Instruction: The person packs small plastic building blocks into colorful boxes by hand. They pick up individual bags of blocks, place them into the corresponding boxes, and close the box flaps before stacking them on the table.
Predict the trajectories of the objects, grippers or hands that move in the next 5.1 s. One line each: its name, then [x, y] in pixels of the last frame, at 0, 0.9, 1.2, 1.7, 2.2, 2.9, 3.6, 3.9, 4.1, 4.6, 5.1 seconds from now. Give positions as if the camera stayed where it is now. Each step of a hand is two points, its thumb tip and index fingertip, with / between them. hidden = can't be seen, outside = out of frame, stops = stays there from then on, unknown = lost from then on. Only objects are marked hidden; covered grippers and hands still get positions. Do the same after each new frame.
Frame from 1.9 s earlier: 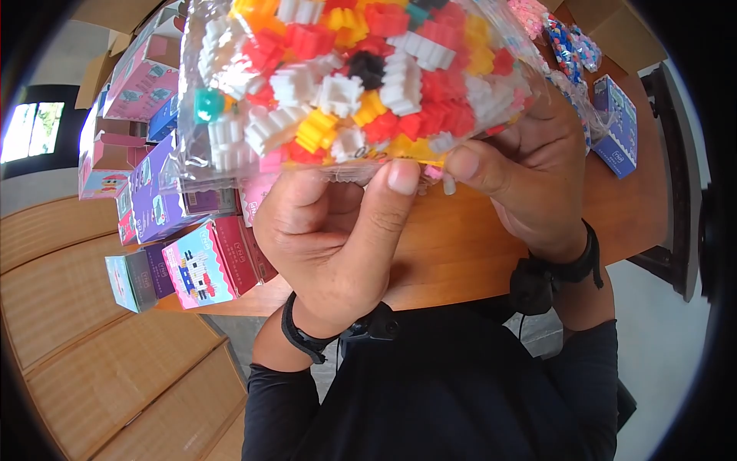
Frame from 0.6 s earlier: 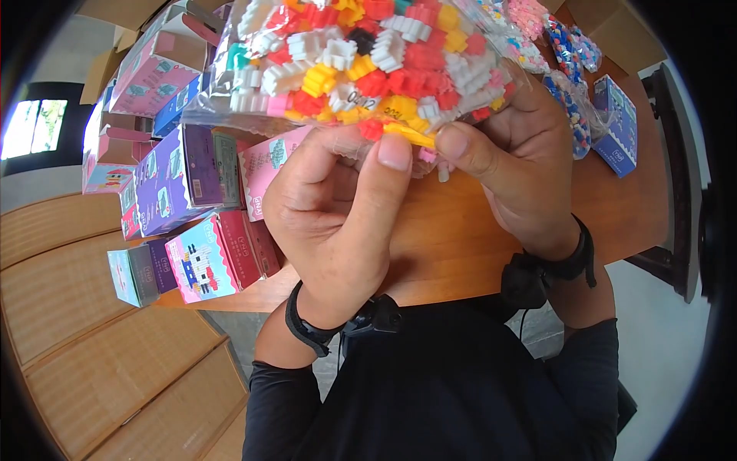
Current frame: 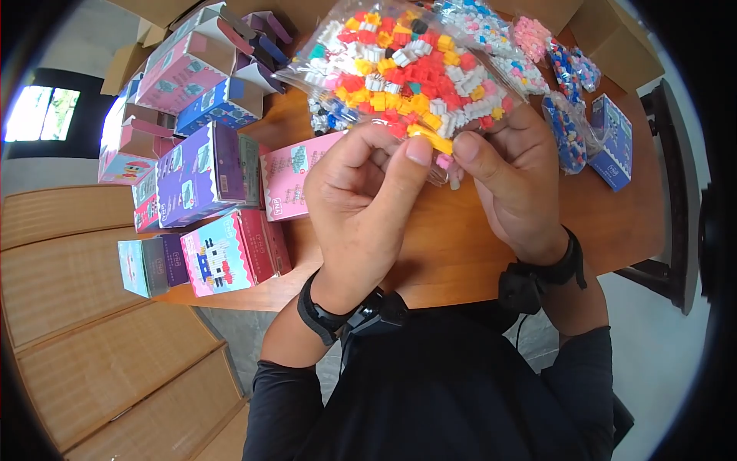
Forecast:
clear bag of red, yellow and white blocks: [403, 75] [399, 71] [395, 73] [392, 74] [391, 75] [393, 77] [403, 85] [418, 89] stops
left hand: [420, 143]/[425, 136] [425, 148]/[420, 150] [423, 151]/[418, 153] [426, 153]/[421, 154] [430, 161]/[424, 148] [433, 161]/[422, 157] [421, 160]/[413, 153] [434, 152]/[430, 132] [436, 159]/[433, 144] [437, 151]/[434, 137] [431, 154]/[423, 142]
right hand: [463, 141]/[448, 92] [457, 140]/[443, 76] [454, 145]/[442, 83] [455, 147]/[442, 89] [454, 146]/[441, 87] [458, 142]/[440, 94] [463, 116]/[455, 61] [470, 130]/[450, 59] [462, 137]/[448, 59] [452, 134]/[444, 67] [457, 138]/[443, 69]

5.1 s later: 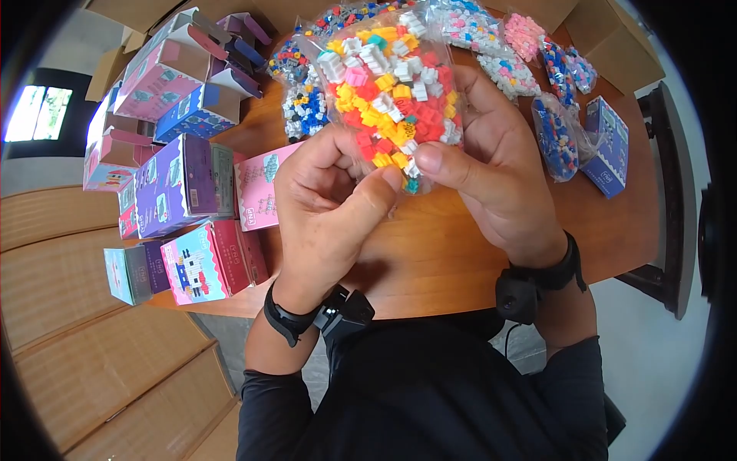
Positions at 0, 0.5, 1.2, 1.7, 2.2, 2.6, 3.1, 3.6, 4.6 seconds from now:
clear bag of red, yellow and white blocks: [388, 97] [406, 94] [416, 102] [417, 108] [418, 107] [416, 107] [413, 107] [423, 112] [414, 114]
left hand: [397, 169]/[388, 156] [409, 175]/[400, 162] [405, 182]/[402, 165] [397, 188]/[401, 166] [393, 178]/[403, 160] [396, 183]/[398, 164] [392, 179]/[389, 169] [398, 192]/[391, 174] [392, 195]/[393, 159]
right hand: [423, 154]/[414, 72] [435, 165]/[414, 71] [443, 162]/[394, 104] [442, 165]/[386, 107] [440, 163]/[404, 95] [438, 167]/[409, 91] [437, 173]/[399, 91] [444, 185]/[397, 97] [442, 182]/[406, 91]

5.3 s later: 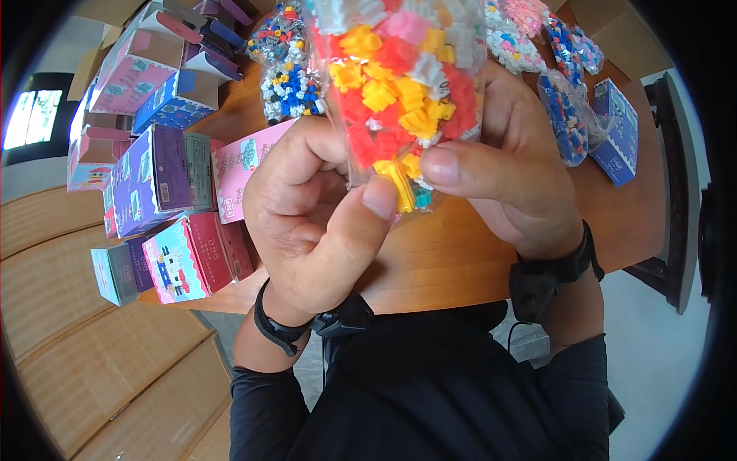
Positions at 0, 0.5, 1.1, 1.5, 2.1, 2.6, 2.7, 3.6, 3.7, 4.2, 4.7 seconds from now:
clear bag of red, yellow and white blocks: [401, 78] [401, 79] [398, 82] [397, 68] [396, 76] [400, 85] [406, 86] [398, 85] [400, 85] [408, 85] [417, 81]
left hand: [386, 183]/[374, 155] [388, 184]/[372, 164] [386, 184]/[368, 168] [391, 167]/[379, 151] [384, 172]/[366, 157] [381, 172]/[367, 159] [381, 172]/[368, 159] [380, 162]/[362, 159] [384, 159]/[366, 157] [399, 150]/[351, 114] [378, 145]/[374, 114]
right hand: [437, 167]/[382, 59] [438, 169]/[382, 63] [435, 170]/[375, 68] [431, 152]/[383, 57] [420, 160]/[376, 66] [429, 184]/[383, 62] [429, 182]/[386, 61] [414, 168]/[382, 62] [415, 167]/[384, 66] [423, 166]/[385, 88] [434, 157]/[384, 78]

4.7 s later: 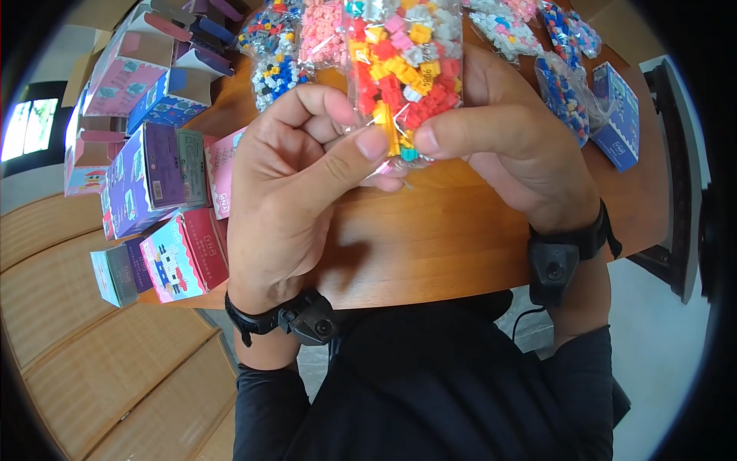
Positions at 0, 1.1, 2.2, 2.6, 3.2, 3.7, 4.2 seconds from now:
left hand: [367, 127]/[363, 97] [363, 138]/[330, 94] [375, 145]/[332, 118] [362, 136]/[315, 122] [367, 139]/[311, 131] [364, 135]/[313, 129] [356, 124]/[327, 103]
right hand: [426, 136]/[372, 60] [414, 129]/[386, 34] [424, 135]/[392, 30] [403, 132]/[398, 28] [408, 145]/[385, 66] [413, 128]/[382, 39] [409, 122]/[391, 33]

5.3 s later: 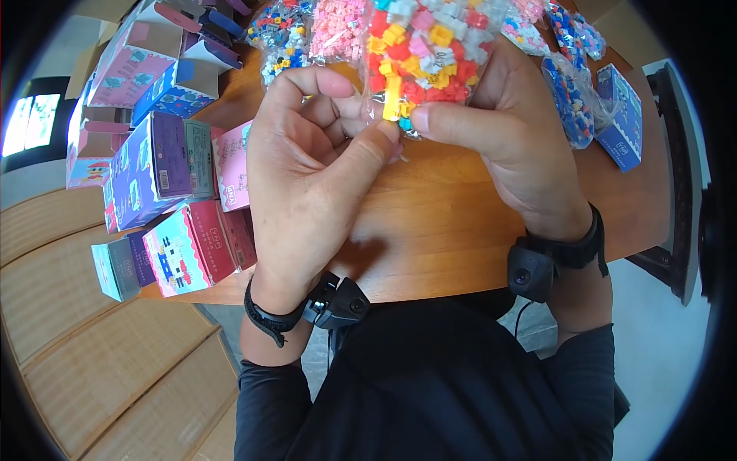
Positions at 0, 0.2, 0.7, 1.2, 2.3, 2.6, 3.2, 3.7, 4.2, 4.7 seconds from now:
clear bag of red, yellow and white blocks: [430, 51] [426, 51] [443, 49] [443, 58] [437, 59] [420, 50] [418, 47] [418, 34] [418, 49] [424, 47]
left hand: [390, 129]/[352, 84] [386, 127]/[346, 77] [395, 131]/[356, 70] [410, 142]/[363, 85] [387, 136]/[337, 83] [387, 131]/[336, 85] [392, 134]/[341, 78] [407, 126]/[340, 64] [393, 129]/[337, 67] [396, 127]/[342, 71]
right hand: [422, 109]/[414, 42] [422, 112]/[411, 46] [434, 83]/[419, 21] [424, 98]/[414, 38] [410, 101]/[416, 33] [421, 103]/[412, 16] [417, 109]/[404, 14] [415, 98]/[413, 2] [417, 115]/[414, 17] [413, 105]/[409, 32]

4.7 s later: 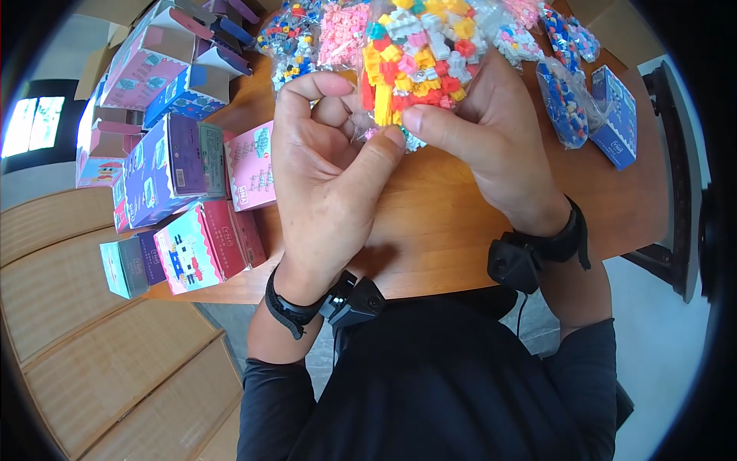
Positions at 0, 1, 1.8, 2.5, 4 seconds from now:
clear bag of red, yellow and white blocks: [424, 58] [453, 76] [440, 80] [449, 77] [425, 74]
left hand: [400, 130]/[352, 80] [402, 137]/[363, 74] [388, 130]/[348, 88] [398, 136]/[365, 89] [364, 117]/[335, 88]
right hand: [415, 110]/[410, 44] [422, 138]/[408, 73] [423, 140]/[402, 71] [426, 129]/[411, 58] [436, 110]/[399, 41]

